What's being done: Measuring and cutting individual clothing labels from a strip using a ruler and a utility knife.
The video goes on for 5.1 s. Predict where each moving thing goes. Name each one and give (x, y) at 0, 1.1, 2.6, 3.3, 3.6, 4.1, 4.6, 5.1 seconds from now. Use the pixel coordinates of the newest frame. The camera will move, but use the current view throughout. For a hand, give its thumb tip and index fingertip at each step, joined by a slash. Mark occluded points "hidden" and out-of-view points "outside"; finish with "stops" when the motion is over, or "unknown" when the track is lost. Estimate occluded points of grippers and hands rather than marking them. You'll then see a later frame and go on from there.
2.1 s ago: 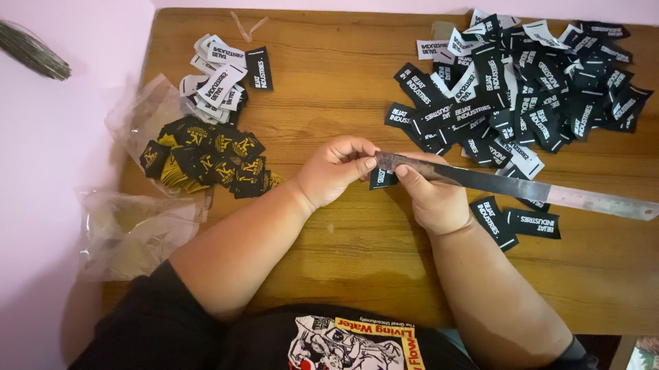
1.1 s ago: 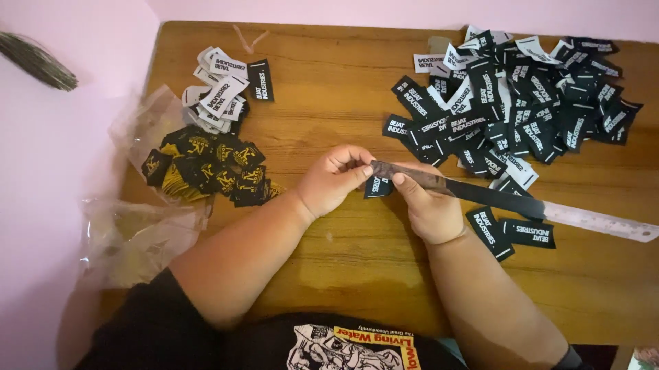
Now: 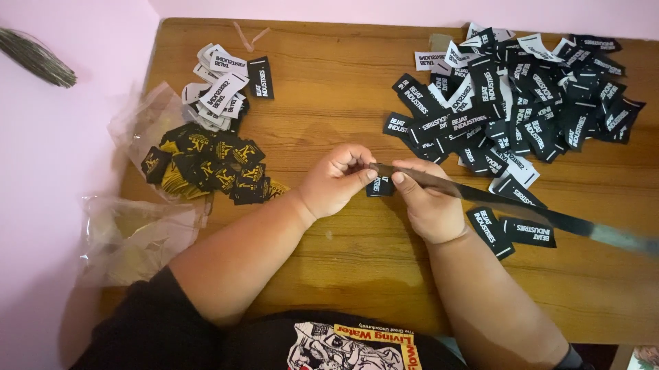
steel ruler: (515, 209) (487, 184) (488, 183) (488, 181) (489, 182) (499, 196) (500, 199) (577, 189)
black clothing label: (380, 183) (391, 158) (387, 166) (387, 165) (386, 163) (386, 159) (387, 161) (475, 117)
left hand: (374, 172)/(373, 162) (373, 170)/(367, 161) (365, 158)/(368, 149) (364, 157)/(366, 151) (365, 154)/(367, 144) (361, 152)/(363, 141) (360, 151)/(363, 139) (363, 153)/(369, 147)
right hand: (394, 171)/(397, 164) (407, 169)/(402, 157) (416, 171)/(419, 163) (414, 168)/(418, 158) (421, 169)/(424, 156) (421, 170)/(421, 152) (418, 169)/(423, 154) (579, 150)/(559, 118)

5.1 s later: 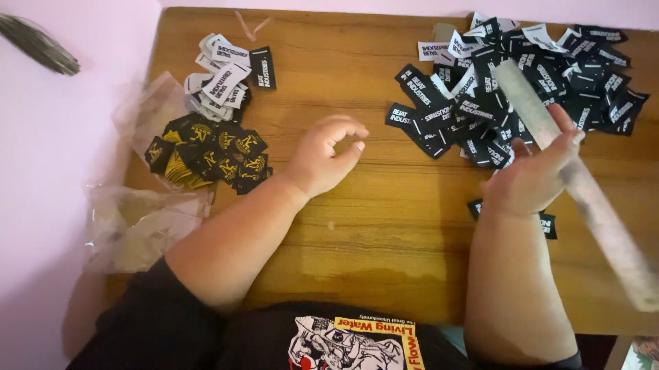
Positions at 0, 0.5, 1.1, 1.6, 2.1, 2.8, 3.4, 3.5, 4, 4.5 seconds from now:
steel ruler: (575, 177) (502, 156) (497, 161) (470, 151) (488, 165) (490, 156) stops
black clothing label: (226, 82) (225, 80) (233, 96) (380, 151) (385, 157) (390, 153) stops
left hand: (361, 143)/(367, 137) (232, 103)/(214, 76) (239, 80)/(236, 82) (356, 144)/(365, 141) (381, 161)/(382, 141) (371, 156)/(357, 143) (369, 150)/(351, 138) (369, 149)/(352, 137) (368, 148)/(351, 139) (367, 147)/(348, 141)
right hand: (577, 138)/(558, 106) (431, 140)/(414, 148) (406, 159)/(407, 158) (413, 150)/(408, 150) (406, 161)/(406, 143) (413, 160)/(422, 136) (419, 149)/(427, 145) stops

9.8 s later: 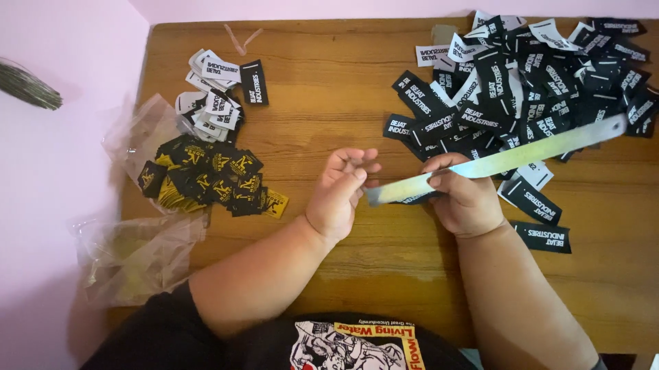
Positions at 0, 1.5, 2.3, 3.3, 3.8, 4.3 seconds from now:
steel ruler: (496, 162) (526, 189) (523, 184) (518, 189) (523, 188) (529, 188)
black clothing label: (414, 196) (393, 188) stops
left hand: (370, 171)/(359, 157) (399, 175)/(400, 169) (386, 177)/(384, 161) (385, 179)/(384, 164) (385, 177)/(381, 168) (384, 177)/(380, 170)
right hand: (431, 183)/(431, 171) (405, 186)/(407, 168) stops

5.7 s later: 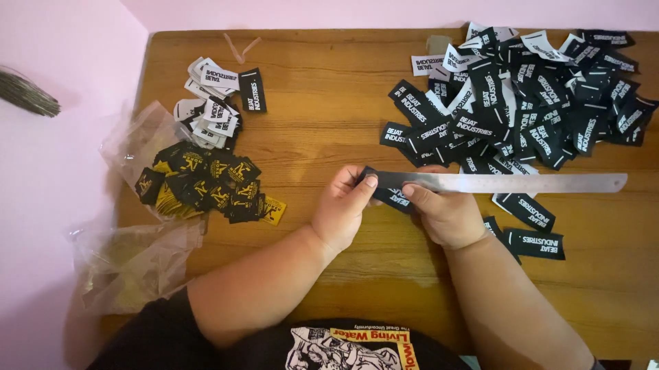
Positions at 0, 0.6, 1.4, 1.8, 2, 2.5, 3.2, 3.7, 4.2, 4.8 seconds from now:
left hand: (374, 181)/(372, 177) (371, 182)/(365, 175) (373, 180)/(368, 176) (371, 179)/(365, 174) stops
right hand: (397, 190)/(405, 180) (399, 190)/(402, 179) (422, 181)/(424, 171) (416, 181)/(418, 172) (418, 180)/(418, 173) (419, 178)/(420, 174) (419, 182)/(417, 173) (420, 184)/(415, 177) (420, 183)/(415, 178) (423, 184)/(421, 177)

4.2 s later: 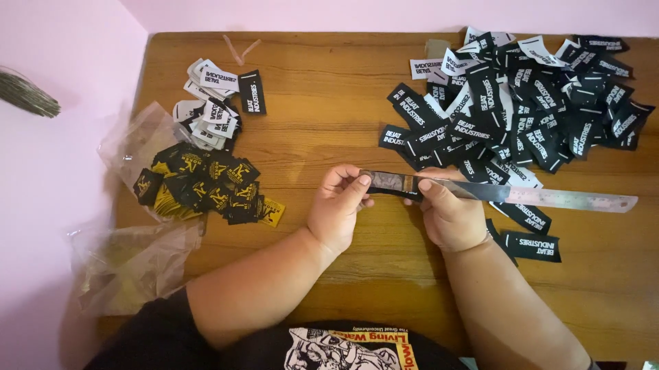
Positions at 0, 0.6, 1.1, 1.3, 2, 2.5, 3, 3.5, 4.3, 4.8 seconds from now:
steel ruler: (498, 192) (495, 192) (497, 192) (496, 192) (495, 191) (495, 192) (496, 191) (497, 193) (510, 172) (519, 175)
black clothing label: (391, 186) (392, 187) (392, 186) (392, 187) (392, 186) (391, 187) (392, 186) (393, 186) (414, 196) (403, 201)
left hand: (367, 178)/(359, 174) (367, 178)/(361, 174) (368, 178)/(364, 171) (367, 178)/(363, 171) (367, 178)/(363, 172) (367, 179)/(362, 172) (366, 179)/(362, 172) (367, 178)/(362, 172) (372, 190)/(371, 176) (393, 204)/(394, 188)
right hand: (418, 185)/(414, 181) (421, 187)/(419, 180) (421, 188)/(418, 181) (422, 187)/(418, 180) (420, 187)/(417, 179) (420, 187)/(413, 183) (420, 185)/(413, 179) (418, 186)/(412, 182) (422, 207)/(413, 187) (412, 206)/(407, 181)

